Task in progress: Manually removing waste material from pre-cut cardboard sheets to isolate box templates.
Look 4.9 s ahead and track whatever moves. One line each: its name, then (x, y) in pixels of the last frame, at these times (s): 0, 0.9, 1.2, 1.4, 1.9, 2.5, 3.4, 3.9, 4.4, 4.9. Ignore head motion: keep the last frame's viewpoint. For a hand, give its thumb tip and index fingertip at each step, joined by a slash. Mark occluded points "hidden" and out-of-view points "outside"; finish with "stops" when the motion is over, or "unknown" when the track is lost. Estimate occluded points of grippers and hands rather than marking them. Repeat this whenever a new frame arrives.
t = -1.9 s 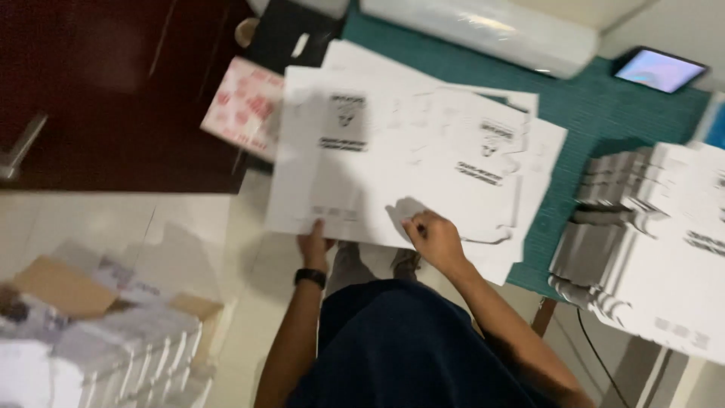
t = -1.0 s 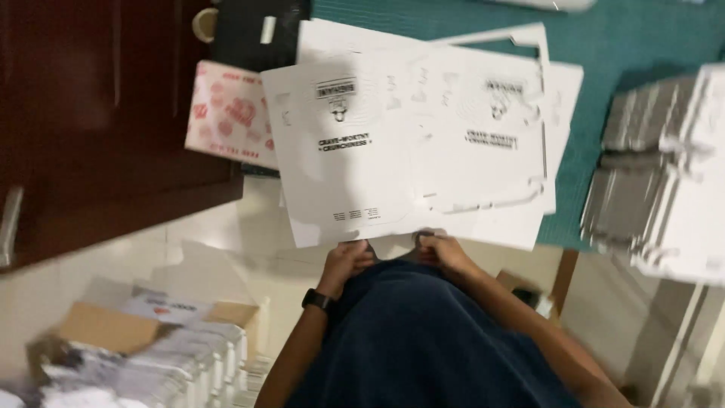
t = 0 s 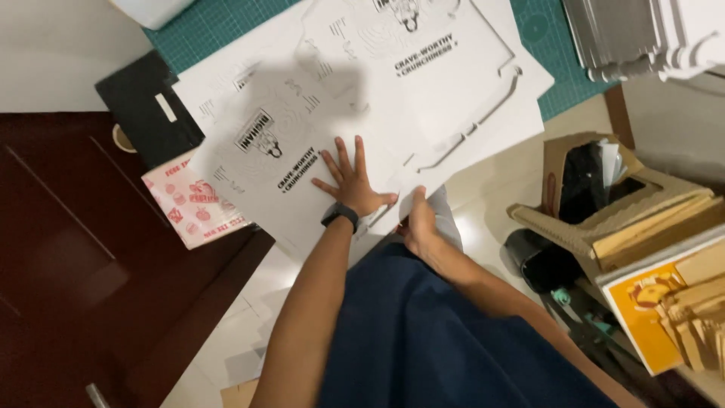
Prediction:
white die-cut cardboard sheet frame: (353, 104) (356, 105) (353, 105) (361, 103) (352, 120) (349, 127) (346, 112) (348, 110) stops
left hand: (396, 204)/(356, 140) (398, 199)/(358, 140) (386, 199)/(355, 144) (383, 200)/(358, 143) (310, 256)/(282, 260) (297, 241)/(300, 248) (301, 238)/(301, 257) (335, 251)/(331, 261) (336, 254)/(329, 259) (326, 262)/(314, 266)
right hand: (421, 187)/(409, 201) (413, 178)/(405, 195) (391, 203)/(401, 221) (398, 200)/(399, 221) (407, 193)/(407, 200) (317, 238)/(307, 241) (312, 244)/(320, 240) (332, 258)/(343, 246) (338, 254)/(342, 239) (335, 247)/(336, 237)

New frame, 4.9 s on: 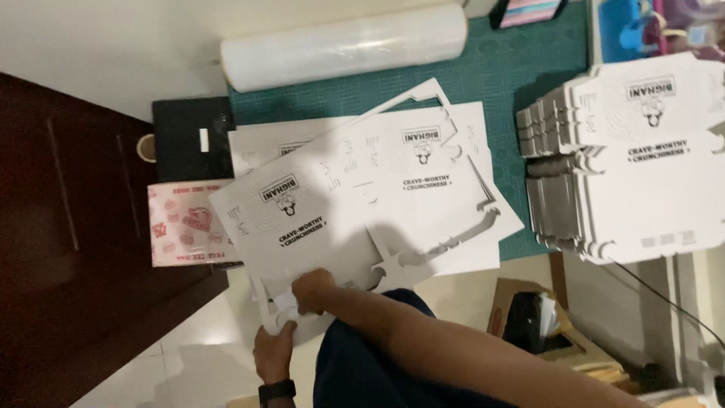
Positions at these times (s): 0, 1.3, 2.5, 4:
white printed box template stack: (301, 230) (301, 241) (294, 237) (285, 239)
left hand: (293, 325)/(277, 326) (248, 231)/(239, 225) (237, 240)/(241, 241) (227, 211)/(228, 212)
right hand: (305, 314)/(308, 304) (246, 243)/(257, 245) (237, 247)/(246, 242) (224, 216)/(231, 226)

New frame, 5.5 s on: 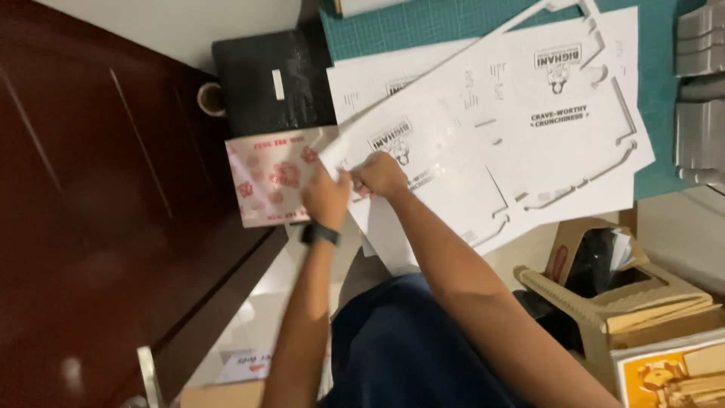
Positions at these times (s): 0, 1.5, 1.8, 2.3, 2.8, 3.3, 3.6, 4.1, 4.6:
white die-cut cardboard sheet frame: (476, 136) (497, 128) (476, 138) (489, 128) (490, 129) (471, 136) (473, 137) (485, 130) (475, 135)
left hand: (345, 168)/(322, 157) (464, 143)/(416, 118) (464, 138)/(425, 104) (491, 128)/(424, 107) (473, 134)/(425, 96) (474, 132)/(424, 96) (471, 131)/(421, 109) (466, 133)/(418, 101) (466, 137)/(422, 111)
right hand: (353, 172)/(358, 181) (436, 104)/(430, 103) (430, 101)/(433, 90) (463, 110)/(440, 108) (461, 120)/(452, 116) (449, 110)/(457, 98) (448, 104)/(458, 106) (473, 84)/(479, 106) (453, 115)/(463, 114)

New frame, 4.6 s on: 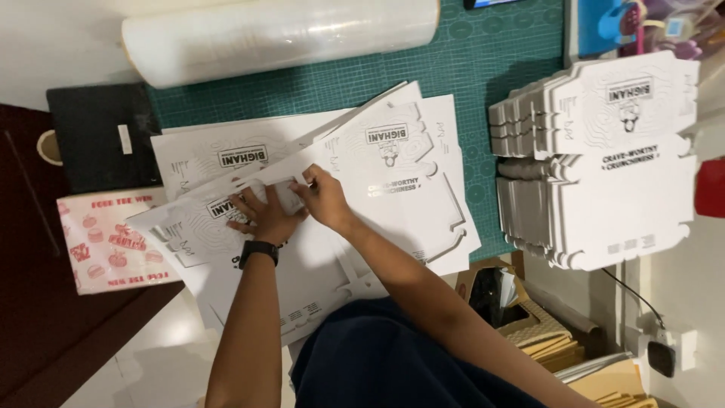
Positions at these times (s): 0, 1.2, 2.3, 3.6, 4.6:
white die-cut cardboard sheet frame: (317, 204) (326, 211) (317, 214) (327, 222) (327, 219)
left hand: (305, 207)/(263, 179) (314, 229)/(253, 201) (313, 227)/(251, 200) (325, 248)/(265, 208) (329, 244)/(266, 202)
right hand: (294, 185)/(305, 184) (322, 215)/(322, 198) (312, 231)/(320, 212) (319, 233)/(329, 211) (327, 224)/(335, 224)

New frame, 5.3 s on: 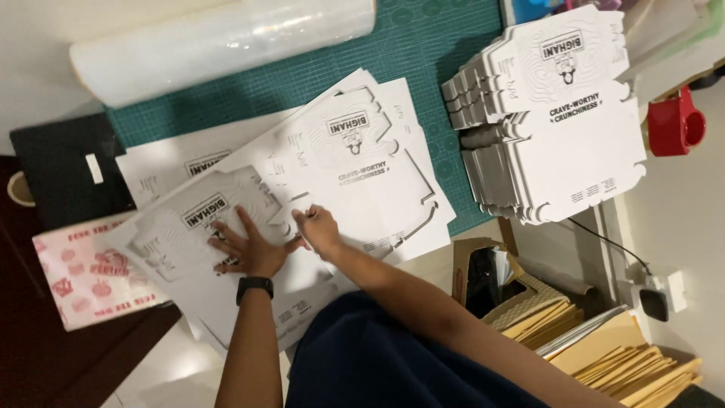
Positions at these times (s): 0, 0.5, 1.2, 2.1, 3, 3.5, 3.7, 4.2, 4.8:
white die-cut cardboard sheet frame: (297, 210) (295, 208) (299, 204) (288, 222) (289, 221) (300, 212) (304, 211) (296, 217) (308, 216)
left hand: (302, 239)/(237, 209) (284, 225)/(237, 207) (239, 256)/(221, 245) (193, 303)/(182, 297) (175, 280)/(187, 291) (177, 279)/(186, 288) (191, 280)/(196, 293) (200, 302)/(195, 316) (212, 306)/(186, 298)
right hand: (294, 214)/(301, 223) (292, 220)/(299, 227) (299, 217)/(309, 215) (297, 235)/(296, 226) (180, 304)/(202, 312) (187, 302)/(201, 315) (195, 301)/(202, 316) (206, 298)/(213, 307) (209, 326)/(222, 327)

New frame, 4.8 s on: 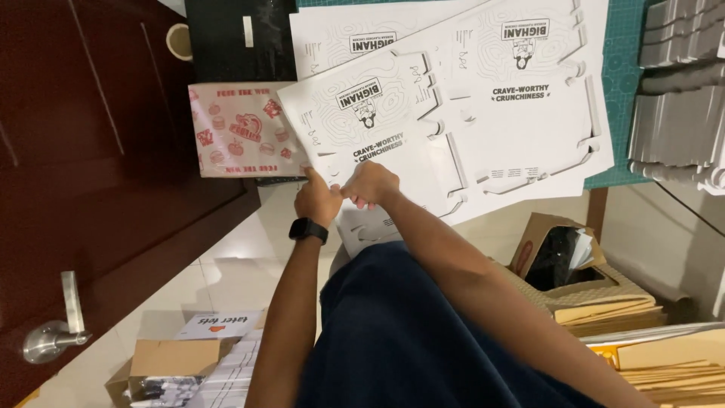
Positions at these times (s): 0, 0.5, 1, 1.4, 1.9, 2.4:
white die-cut cardboard sheet frame: (447, 122) (443, 121) (447, 124) (463, 128) (485, 128) (525, 146)
left hand: (335, 187)/(312, 173) (328, 192)/(296, 158) (328, 192)/(315, 159) (347, 220)/(332, 182) (361, 236)/(348, 194) (383, 261)/(372, 225)
right hand: (342, 198)/(352, 203) (343, 198)/(352, 198) (570, 100)/(574, 56) (590, 72)/(571, 49) (613, 82)/(598, 59) outside/(710, 81)

